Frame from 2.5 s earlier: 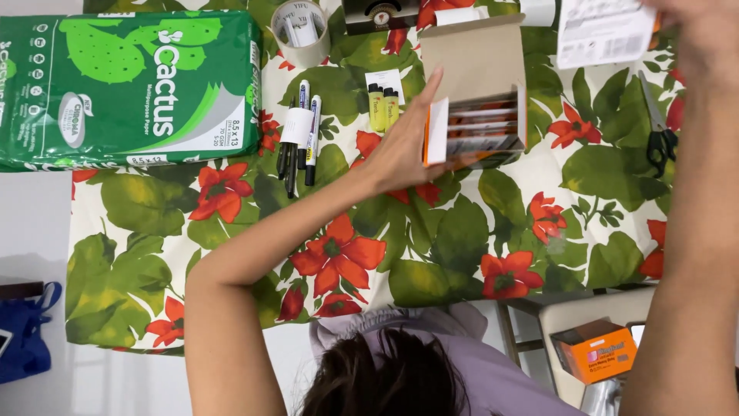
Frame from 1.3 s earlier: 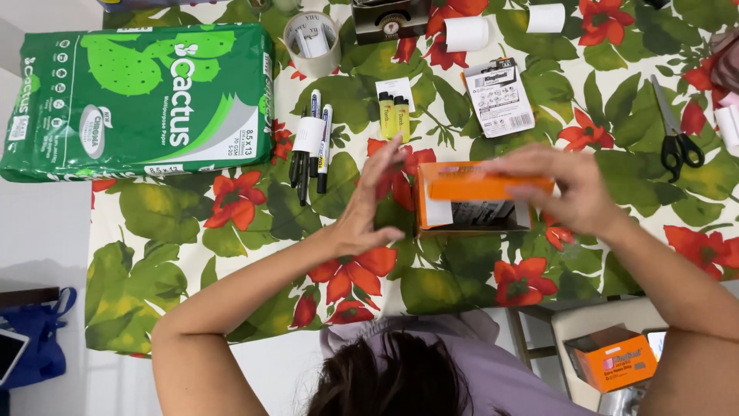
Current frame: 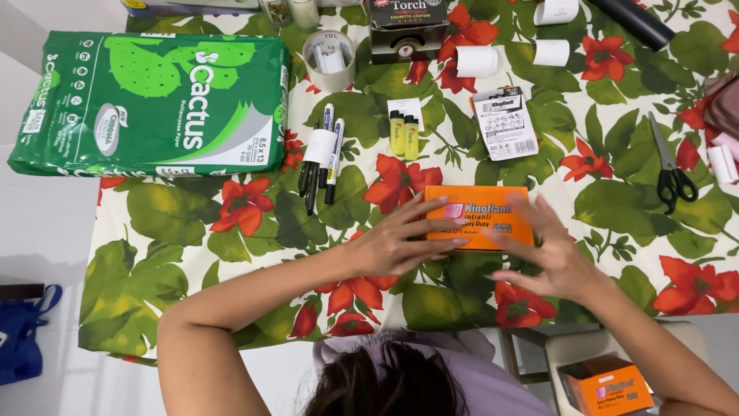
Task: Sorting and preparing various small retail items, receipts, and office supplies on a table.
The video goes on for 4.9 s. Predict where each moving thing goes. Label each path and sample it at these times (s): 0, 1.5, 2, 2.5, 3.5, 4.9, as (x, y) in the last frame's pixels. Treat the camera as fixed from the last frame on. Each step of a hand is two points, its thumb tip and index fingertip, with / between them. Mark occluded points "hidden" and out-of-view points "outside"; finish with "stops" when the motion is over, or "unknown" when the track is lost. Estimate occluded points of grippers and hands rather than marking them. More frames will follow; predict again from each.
orange battery box: (477, 217) hidden outside hidden hidden hidden
curled printed receipt: (477, 61) (477, 61) (477, 61) (477, 61) (483, 66) (391, 70)
black Torch lighter box: (408, 28) (413, 45) (410, 40) (410, 20) (400, 45) (400, 45)
left hand: (440, 253)/(462, 245) (435, 85)/(429, 22) (436, 69)/(426, 12) (432, 39)/outside (435, 109)/(436, 96) (407, 64)/(424, 52)

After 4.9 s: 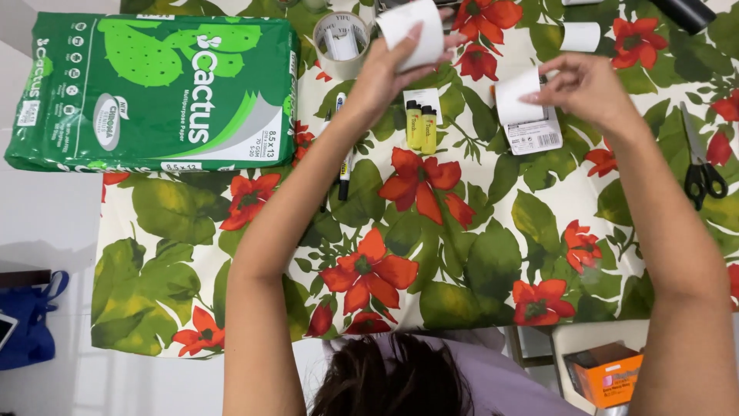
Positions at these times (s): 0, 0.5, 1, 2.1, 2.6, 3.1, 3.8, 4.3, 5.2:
battery blister pack: (531, 125) (526, 123) (515, 136) (389, 227) stops
small curled receipt: (518, 97) (524, 109) (513, 124) (385, 219) stops
curled printed receipt: (412, 34) (370, 59) (298, 113) (281, 146) (284, 160) (347, 117) (409, 85) (501, 71) (533, 113)
green Cactus paper ream: (156, 92) (156, 92) (156, 92) (156, 92) (156, 92) (156, 92) (156, 92) (162, 103) (151, 127)
left hand: (422, 30)/(439, 17) (369, 46)/(389, 40) (299, 114)/(323, 93) (275, 142)/(307, 126) (279, 156)/(309, 139) (349, 113)/(367, 94) (405, 116)/(386, 33) (210, 180)/(174, 112) (242, 73)/(199, 48)
right hand: (527, 101)/(535, 77) (532, 109)/(542, 74) (524, 120)/(536, 91) (396, 221)/(396, 172) (514, 159)/(537, 112) (465, 147)/(459, 120) (423, 90)/(425, 88) (512, 78)/(523, 79) (544, 117)/(552, 115)

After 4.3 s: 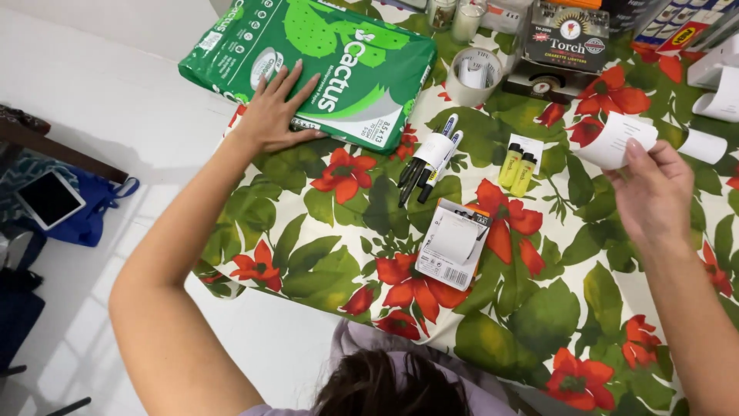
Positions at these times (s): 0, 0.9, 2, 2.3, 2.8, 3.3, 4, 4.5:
curled printed receipt: (618, 140) (629, 192) (640, 199) (636, 202) (631, 203) (609, 205) stops
green Cactus paper ream: (309, 67) (291, 83) stops
clear tape roll with receipt: (475, 75) (475, 75) (445, 48) (435, 55) stops
pen bundle wrapped in receipt: (431, 158) (431, 158) (431, 158) (431, 158) (420, 115) (396, 119) stops
left hand: (323, 139)/(319, 76) (375, 69)/(352, 38) (461, 64)/(444, 23) (477, 144)/(469, 92) (410, 132)/(434, 102) (479, 135)/(477, 92) (528, 165)/(547, 137) (476, 144)/(484, 112)
right hand: (628, 148)/(638, 153) (639, 200)/(649, 200) (649, 205)/(660, 208) (645, 208)/(656, 209) (637, 210)/(649, 212) (614, 211)/(622, 214) stops

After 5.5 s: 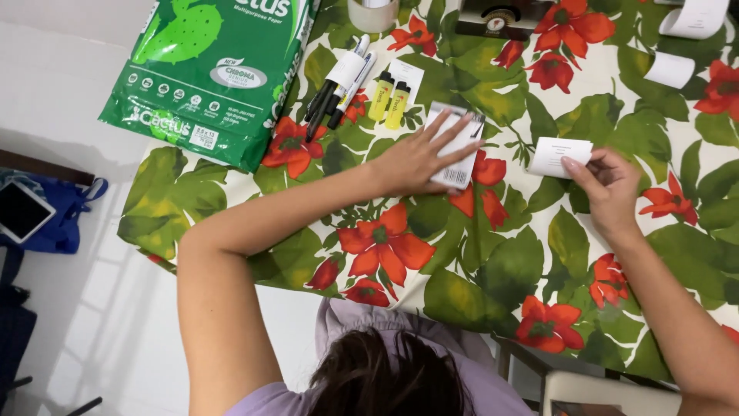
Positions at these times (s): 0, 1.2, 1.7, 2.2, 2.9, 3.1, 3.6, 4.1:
battery blister pack: (453, 146) (461, 106) stops
small curled receipt: (451, 139) hidden (463, 99) (456, 93) (461, 97) stops
curled printed receipt: (561, 157) (611, 77) (630, 59) (640, 73) (622, 76) (620, 53) (570, 63) (578, 46)
left hand: (460, 193)/(483, 140) (453, 98)/(479, 71) (469, 135)/(480, 96) (471, 104)/(472, 38) (483, 94)/(490, 72) (503, 164)/(525, 142) (495, 261)/(527, 215) (493, 260)/(526, 213)
right hand: (567, 163)/(571, 159) (579, 126)/(589, 114) (587, 122)/(597, 115) (585, 127)/(594, 118) (592, 115)/(601, 102) (615, 83)/(625, 71) (594, 73)/(610, 52) (587, 52)/(603, 40)

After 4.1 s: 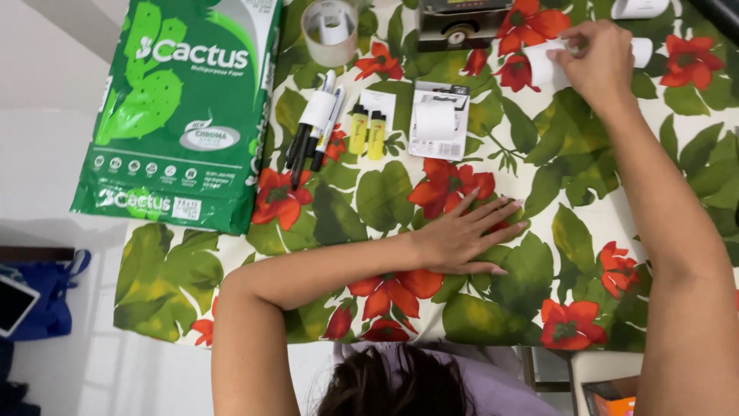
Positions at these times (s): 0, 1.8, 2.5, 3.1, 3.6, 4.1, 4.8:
blue FlexOffice pen box: hidden hidden (558, 21) (527, 21) (516, 37) (515, 33) (510, 10)
left hand: (501, 274)/(525, 224) (517, 221)/(536, 194) (489, 45)/outside (470, 6)/outside (462, 14)/outside (453, 10)/outside (452, 11)/outside

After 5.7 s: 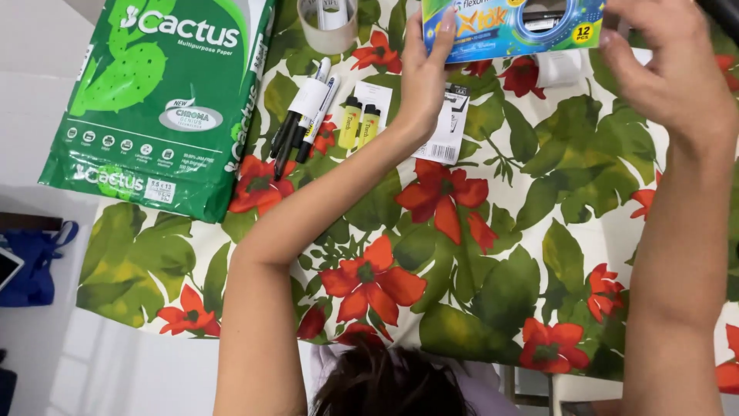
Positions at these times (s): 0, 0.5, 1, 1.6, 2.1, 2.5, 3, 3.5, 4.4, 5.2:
blue FlexOffice pen box: (513, 25) outside outside (497, 8) (507, 22) (498, 10) (479, 16) (482, 11) (486, 18) (461, 4)
bunch of black pens: hidden (600, 16) (625, 40) (663, 77) (653, 59) (622, 62) (584, 63) (637, 37) outside (713, 90)
left hand: (449, 23)/(433, 7) outside outside outside outside (441, 2)/outside outside (432, 9)/(439, 3) (442, 24)/(447, 11) (410, 1)/outside
right hand: (607, 41)/(588, 26) (581, 31)/outside outside (612, 51)/(600, 51) (585, 67)/(604, 40) (568, 53)/(581, 14) (550, 65)/(542, 46) (572, 30)/(594, 39) outside outside

